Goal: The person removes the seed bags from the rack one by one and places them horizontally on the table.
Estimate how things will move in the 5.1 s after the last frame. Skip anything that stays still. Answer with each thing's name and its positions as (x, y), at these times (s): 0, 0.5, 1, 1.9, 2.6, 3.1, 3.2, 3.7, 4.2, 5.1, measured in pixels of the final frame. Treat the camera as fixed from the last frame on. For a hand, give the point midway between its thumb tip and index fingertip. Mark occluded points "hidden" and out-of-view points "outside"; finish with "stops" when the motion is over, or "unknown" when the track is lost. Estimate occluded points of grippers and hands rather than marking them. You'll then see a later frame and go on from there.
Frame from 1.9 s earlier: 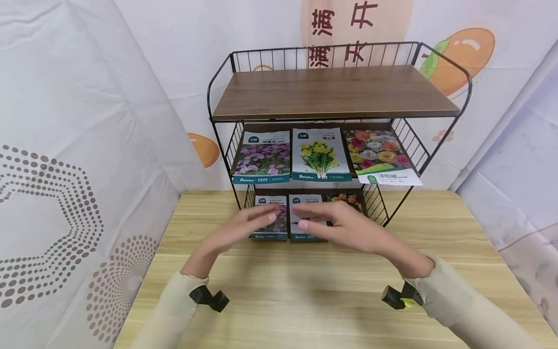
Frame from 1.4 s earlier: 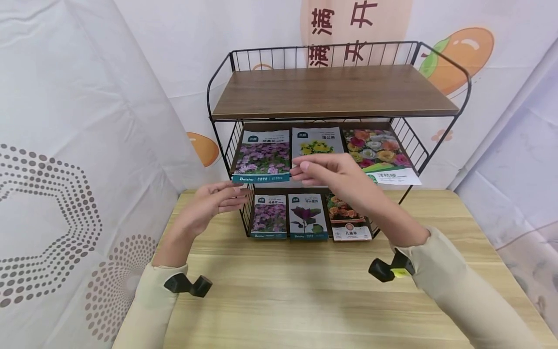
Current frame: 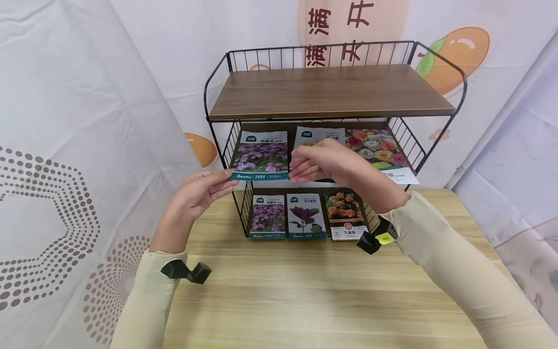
purple cosmos seed packet: (262, 155) (263, 155) (262, 154) (260, 150) (257, 151) (256, 158) (255, 160) (252, 172) (253, 189) (239, 213)
left hand: (234, 174) (236, 174) (235, 173) (237, 173) (233, 177) (232, 186) (231, 189) (229, 209) (232, 222) (223, 245)
right hand: (296, 161) (299, 159) (295, 159) (293, 163) (292, 164) (291, 175) (290, 179) (286, 203) (287, 219) (272, 239)

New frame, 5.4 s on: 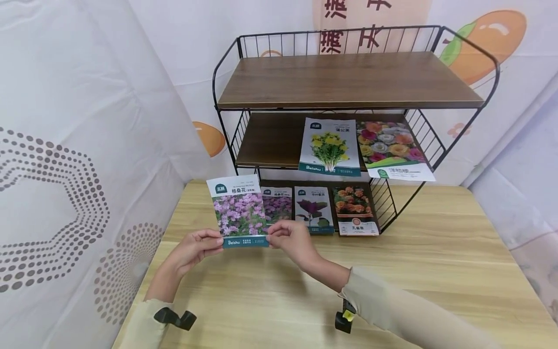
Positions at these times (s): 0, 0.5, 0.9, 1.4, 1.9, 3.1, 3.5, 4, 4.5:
purple cosmos seed packet: (239, 211) (231, 219) (228, 224) (225, 228) (223, 232) (226, 245) stops
left hand: (225, 242) (217, 249) (214, 253) (212, 258) (210, 261) (207, 272) stops
right hand: (271, 238) (262, 245) (257, 249) (252, 254) (249, 257) (246, 268) stops

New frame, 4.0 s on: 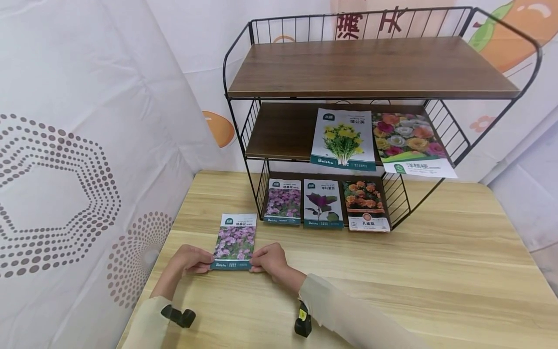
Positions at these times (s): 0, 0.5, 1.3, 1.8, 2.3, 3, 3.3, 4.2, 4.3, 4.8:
purple cosmos seed packet: (235, 241) (235, 241) (236, 241) (237, 241) (237, 243) (240, 253) stops
left hand: (215, 263) (215, 263) (214, 263) (213, 264) (213, 264) (212, 265) (214, 258) (256, 204) (262, 197) (284, 171)
right hand: (254, 263) (254, 264) (253, 263) (254, 263) (254, 264) (256, 265) (260, 262) (288, 226) (294, 221) (344, 177)

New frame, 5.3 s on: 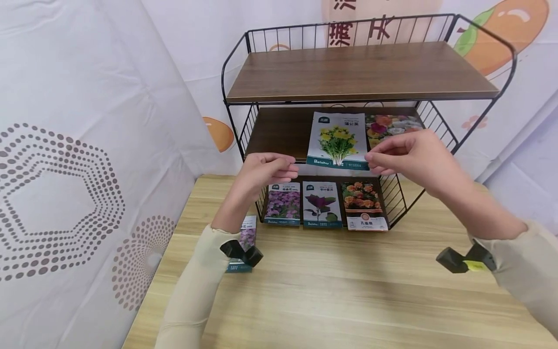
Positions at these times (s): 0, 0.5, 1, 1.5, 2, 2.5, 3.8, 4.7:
left hand: (298, 161) (307, 155) (311, 153) (311, 154) (312, 152) (308, 153) (307, 153) (301, 163)
right hand: (374, 157) (379, 148) (377, 149) (380, 145) (382, 139) (375, 146) (373, 148) (367, 160)

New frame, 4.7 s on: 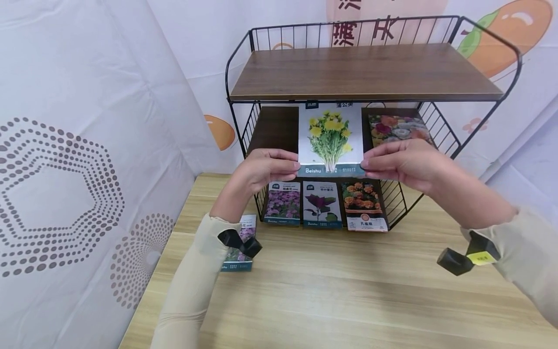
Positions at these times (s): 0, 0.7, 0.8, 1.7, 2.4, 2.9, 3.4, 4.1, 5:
yellow dandelion seed packet: (330, 138) (324, 144) (323, 145) (312, 157) (305, 173) (302, 183) (300, 188) (300, 196) (297, 205)
left hand: (304, 163) (297, 174) (296, 175) (289, 190) (283, 203) (280, 211) (280, 215) (280, 223) (278, 230)
right hand: (370, 160) (362, 173) (361, 173) (347, 190) (339, 205) (335, 212) (333, 217) (332, 225) (328, 232)

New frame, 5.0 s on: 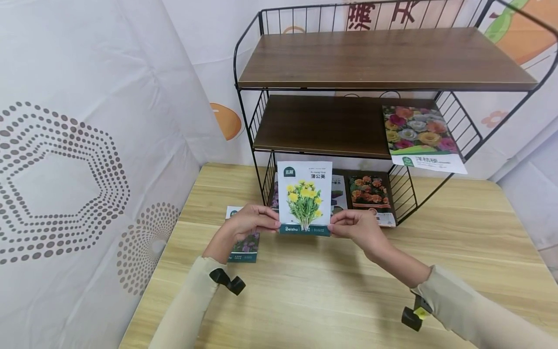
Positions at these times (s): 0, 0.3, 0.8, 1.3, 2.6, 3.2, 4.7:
yellow dandelion seed packet: (304, 199) (303, 202) (301, 206) (297, 213) (288, 229) (286, 238) (283, 246)
left hand: (284, 224) (284, 226) (283, 230) (279, 236) (270, 250) (269, 259) (265, 267)
right hand: (335, 227) (333, 230) (330, 235) (323, 239) (314, 254) (313, 262) (309, 272)

